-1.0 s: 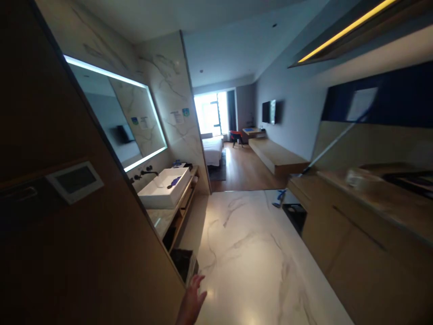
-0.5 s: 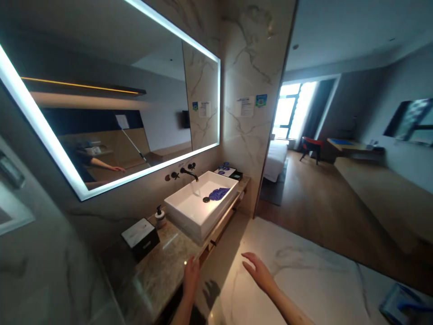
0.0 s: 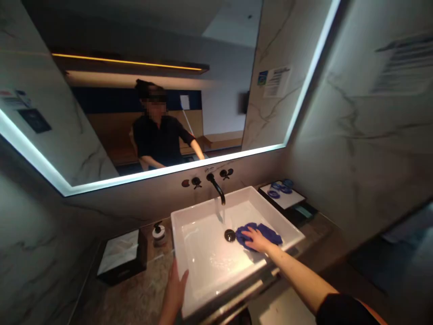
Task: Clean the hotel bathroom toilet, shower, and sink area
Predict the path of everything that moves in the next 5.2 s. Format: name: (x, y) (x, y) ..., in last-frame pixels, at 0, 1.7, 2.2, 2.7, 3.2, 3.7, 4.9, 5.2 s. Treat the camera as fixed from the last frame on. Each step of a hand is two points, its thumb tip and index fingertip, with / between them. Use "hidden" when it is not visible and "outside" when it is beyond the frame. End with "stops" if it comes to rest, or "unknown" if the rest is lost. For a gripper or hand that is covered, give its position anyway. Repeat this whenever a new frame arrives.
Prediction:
blue cleaning cloth: (258, 237) (236, 202) (202, 220) (202, 256) (234, 251) hidden (214, 236) (240, 244)
left hand: (184, 268)/(176, 259) (222, 203)/(223, 210) (201, 224)/(204, 235) (187, 241)/(186, 244) (189, 244)/(182, 245) (229, 211)/(231, 215) (211, 214)/(213, 218) (228, 205)/(229, 210)
right hand: (249, 242)/(243, 233) (234, 192)/(238, 190) (190, 218)/(187, 210) (194, 281)/(184, 272) (244, 261)/(238, 272) unknown

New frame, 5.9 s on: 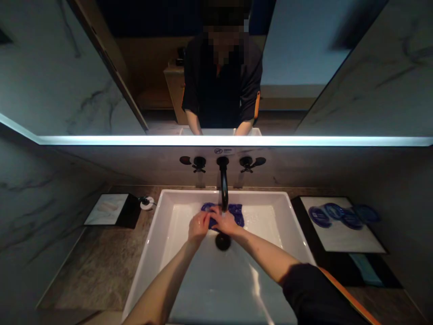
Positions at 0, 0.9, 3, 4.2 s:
blue cleaning cloth: (224, 216) (270, 221) (211, 278) (211, 278)
right hand: (212, 228)/(207, 216) (275, 225)/(273, 226) (205, 209)/(202, 211) (211, 210)/(214, 212)

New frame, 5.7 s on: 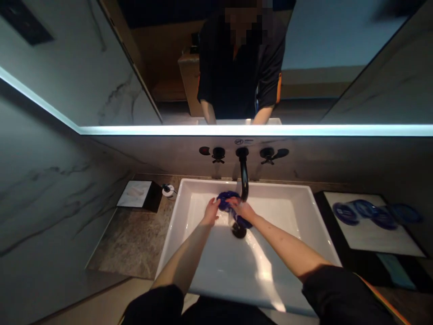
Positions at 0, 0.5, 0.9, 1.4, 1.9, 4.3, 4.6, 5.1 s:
blue cleaning cloth: (233, 207) (245, 209) (237, 210) (225, 206) (249, 213) (227, 215) (233, 218) (256, 223)
left hand: (221, 198)/(218, 198) (240, 204)/(237, 198) (235, 205)/(236, 192) (218, 192)/(223, 200) (246, 194)/(247, 201) (202, 213)/(198, 208) (239, 210)/(244, 204) (238, 205)/(239, 207)
right hand: (230, 205)/(225, 203) (247, 212)/(248, 202) (239, 208)/(235, 203) (219, 206)/(221, 196) (242, 200)/(243, 199) (230, 211)/(232, 204) (246, 210)/(248, 208) (250, 214)/(246, 202)

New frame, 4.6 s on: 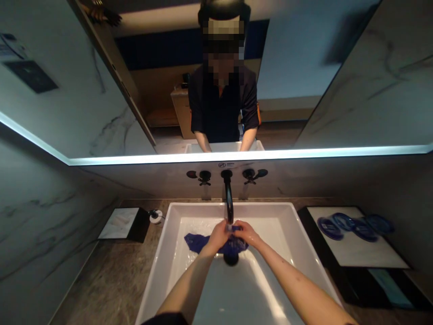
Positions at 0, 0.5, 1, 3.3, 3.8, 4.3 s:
blue cleaning cloth: (218, 243) (238, 245) (228, 236) (228, 231) (223, 232) (248, 240)
left hand: (228, 233)/(232, 226) (226, 227)/(227, 230) (227, 224)/(230, 221) (223, 214)/(224, 219) (224, 219)/(226, 218) (218, 227)/(219, 230)
right hand: (235, 232)/(237, 230) (237, 237)/(233, 224) (238, 220)/(234, 222) (231, 222)/(230, 224) (235, 220)/(234, 223) (270, 224)/(267, 225)

